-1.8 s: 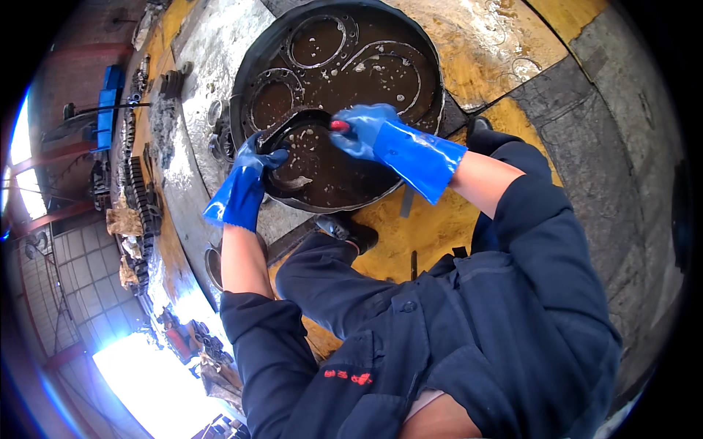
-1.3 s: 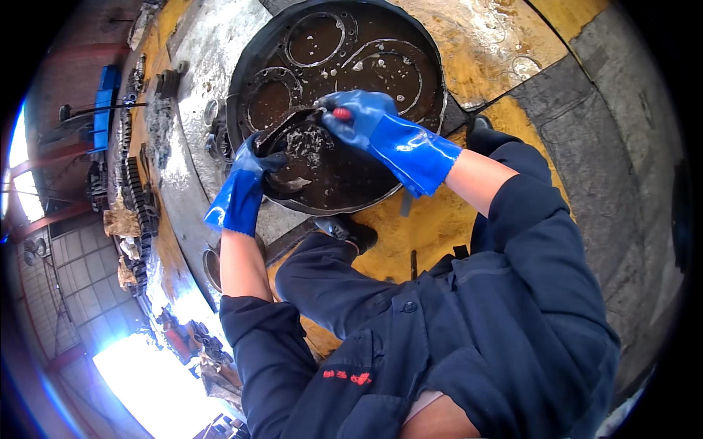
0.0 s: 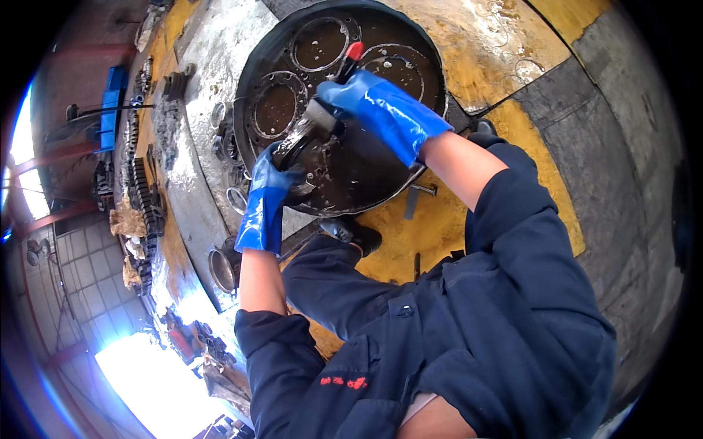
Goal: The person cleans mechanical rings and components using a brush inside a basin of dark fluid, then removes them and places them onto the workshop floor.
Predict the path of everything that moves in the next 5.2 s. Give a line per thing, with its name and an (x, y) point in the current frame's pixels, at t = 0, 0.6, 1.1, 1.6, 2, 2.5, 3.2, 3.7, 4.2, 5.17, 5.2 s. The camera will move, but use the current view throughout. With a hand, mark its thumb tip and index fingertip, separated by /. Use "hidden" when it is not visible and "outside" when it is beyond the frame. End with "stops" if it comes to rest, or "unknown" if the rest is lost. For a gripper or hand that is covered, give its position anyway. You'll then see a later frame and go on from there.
black brush with red tip: (333, 93) (360, 94) (360, 100) (308, 123) (295, 124) (367, 125) (312, 89) (324, 84) (364, 98) (324, 101) (317, 104)
dark flanged metal ring: (303, 157) (310, 160) (315, 161) (295, 164) (288, 168) (314, 158) (303, 164) (303, 167) (309, 162) (299, 172) (300, 173)
left hand: (302, 170)/(286, 145) (302, 157)/(285, 131) (318, 149)/(309, 134) (307, 162)/(297, 143) (296, 170)/(285, 149) (306, 163)/(295, 139) (299, 169)/(291, 144) (291, 177)/(282, 155) (299, 170)/(290, 147) (289, 168)/(278, 147) (286, 171)/(276, 151)
right hand: (323, 87)/(325, 102) (347, 88)/(349, 105) (349, 104)/(360, 114) (300, 130)/(303, 122) (281, 132)/(286, 125) (366, 133)/(372, 130) (295, 98)/(306, 102) (307, 90)/(317, 99) (350, 97)/(367, 109) (306, 105)/(310, 115) (294, 111)/(299, 122)

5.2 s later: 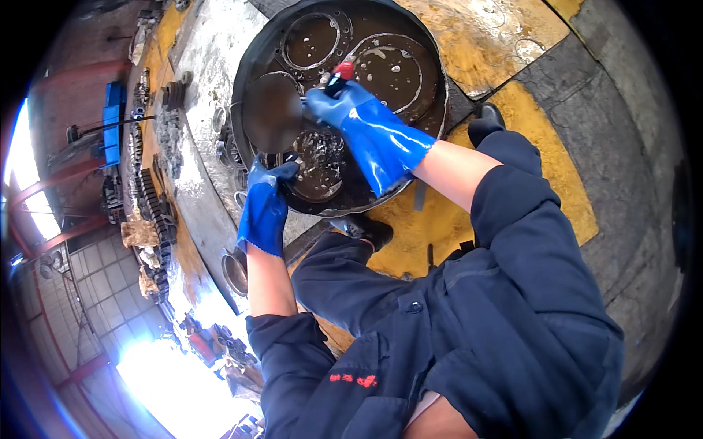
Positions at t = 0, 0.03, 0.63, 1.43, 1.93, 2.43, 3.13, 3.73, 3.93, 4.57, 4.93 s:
black brush with red tip: (326, 93) (319, 96) (361, 96) (338, 201) (347, 165) (312, 107) (355, 114) (318, 112) (344, 121) (360, 66) (299, 110)
dark flanged metal ring: (305, 167) (306, 168) (318, 149) (310, 155) (310, 157) (310, 159) (313, 158) (313, 159) (312, 157) (313, 156) (298, 171)
left hand: (295, 164)/(283, 143) (292, 167)/(281, 147) (274, 131)/(287, 127) (248, 144)/(278, 137) (251, 142)/(280, 137) (254, 144)/(281, 141) (267, 140)/(285, 139) (268, 140)/(285, 138) (274, 142)/(288, 141) (308, 142)/(306, 131) (301, 162)/(295, 142)
right hand: (308, 98)/(313, 109) (295, 106)/(301, 116) (347, 93)/(352, 101) (335, 205)/(322, 196) (343, 168)/(332, 162) (305, 113)/(309, 109) (342, 112)/(355, 118) (308, 118)/(313, 121) (332, 124)/(343, 129) (347, 65)/(359, 81) (286, 107)/(302, 114)

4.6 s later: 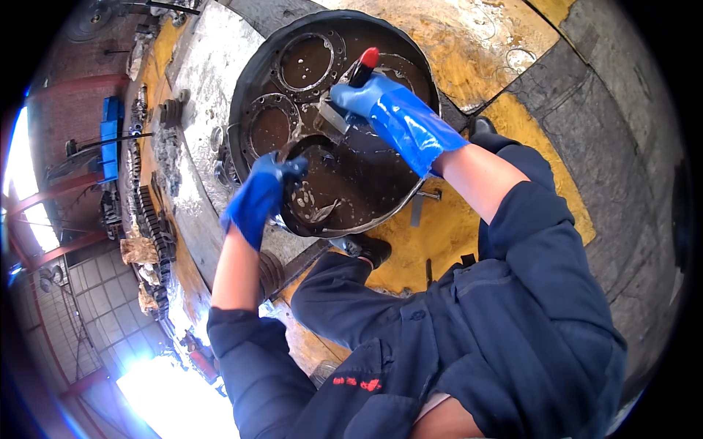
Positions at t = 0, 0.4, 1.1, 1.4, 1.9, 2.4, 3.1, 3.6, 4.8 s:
black brush with red tip: (347, 93) (290, 141) (309, 122) (353, 117) (345, 91) (296, 138) (334, 111) (355, 138) (311, 181)
dark flanged metal ring: (306, 182) (293, 197) (296, 189) (308, 184) (301, 188) (293, 196) (297, 184) (306, 178) (303, 182)
left hand: (301, 169)/(299, 158) (295, 188)/(288, 168) (299, 190)/(292, 168) (318, 165)/(312, 151) (302, 186)/(297, 166) (299, 207)/(292, 184) (300, 204)/(297, 186) (288, 174)/(288, 167) (276, 177)/(280, 177)
right hand: (335, 93)/(347, 108) (278, 140)/(293, 145) (302, 122)/(305, 129) (342, 114)/(351, 119) (340, 87)/(349, 101) (281, 138)/(298, 147) (322, 107)/(334, 115) (343, 139)/(358, 144) (316, 175)/(309, 168)

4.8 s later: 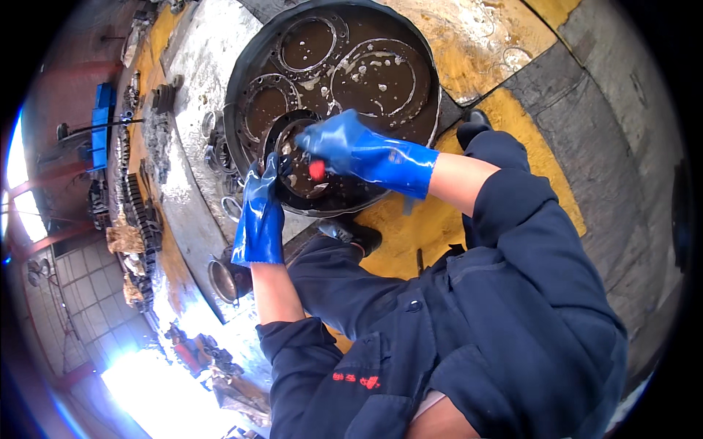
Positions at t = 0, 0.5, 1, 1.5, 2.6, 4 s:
black brush with red tip: (309, 157) (326, 141) (310, 139) (307, 147) (329, 148) (306, 121)
left hand: (272, 153)/(275, 155) (276, 151)/(285, 146) (262, 168)/(262, 157) (267, 171)/(260, 158) (269, 179)/(261, 158) (302, 158)/(295, 148)
right hand: (314, 151)/(307, 145) (323, 153)/(327, 141) (299, 134)/(304, 142) (289, 147)/(296, 148) (338, 150)/(326, 143) (298, 138)/(299, 138)

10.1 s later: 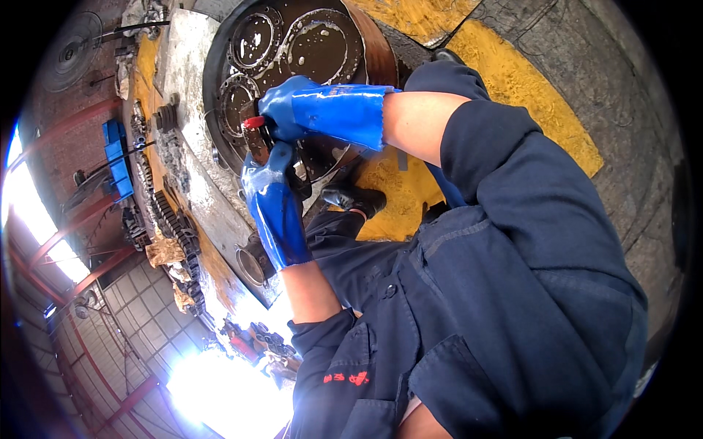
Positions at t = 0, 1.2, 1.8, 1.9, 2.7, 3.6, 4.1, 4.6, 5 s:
black brush with red tip: (267, 122) (266, 123) (265, 122) (266, 122) (266, 122) (266, 121) (264, 122) (277, 133) (311, 147)
dark flanged metal ring: (277, 150) (276, 151) (276, 151) (276, 150) (276, 151) (276, 150) (275, 151) (267, 160) (236, 239)
left hand: (287, 146)/(279, 137) (283, 147)/(278, 140) (283, 144)/(279, 144) (283, 144)/(279, 146) (283, 145)/(279, 140) (284, 145)/(280, 138) (283, 146)/(279, 139) (267, 170)/(265, 163) (237, 251)/(236, 245)
right hand: (282, 132)/(280, 125) (281, 131)/(279, 126) (282, 131)/(279, 126) (282, 131)/(279, 126) (282, 131)/(278, 126) (284, 130)/(279, 124) (284, 130)/(279, 124) (279, 144)/(277, 134) (311, 153)/(303, 147)

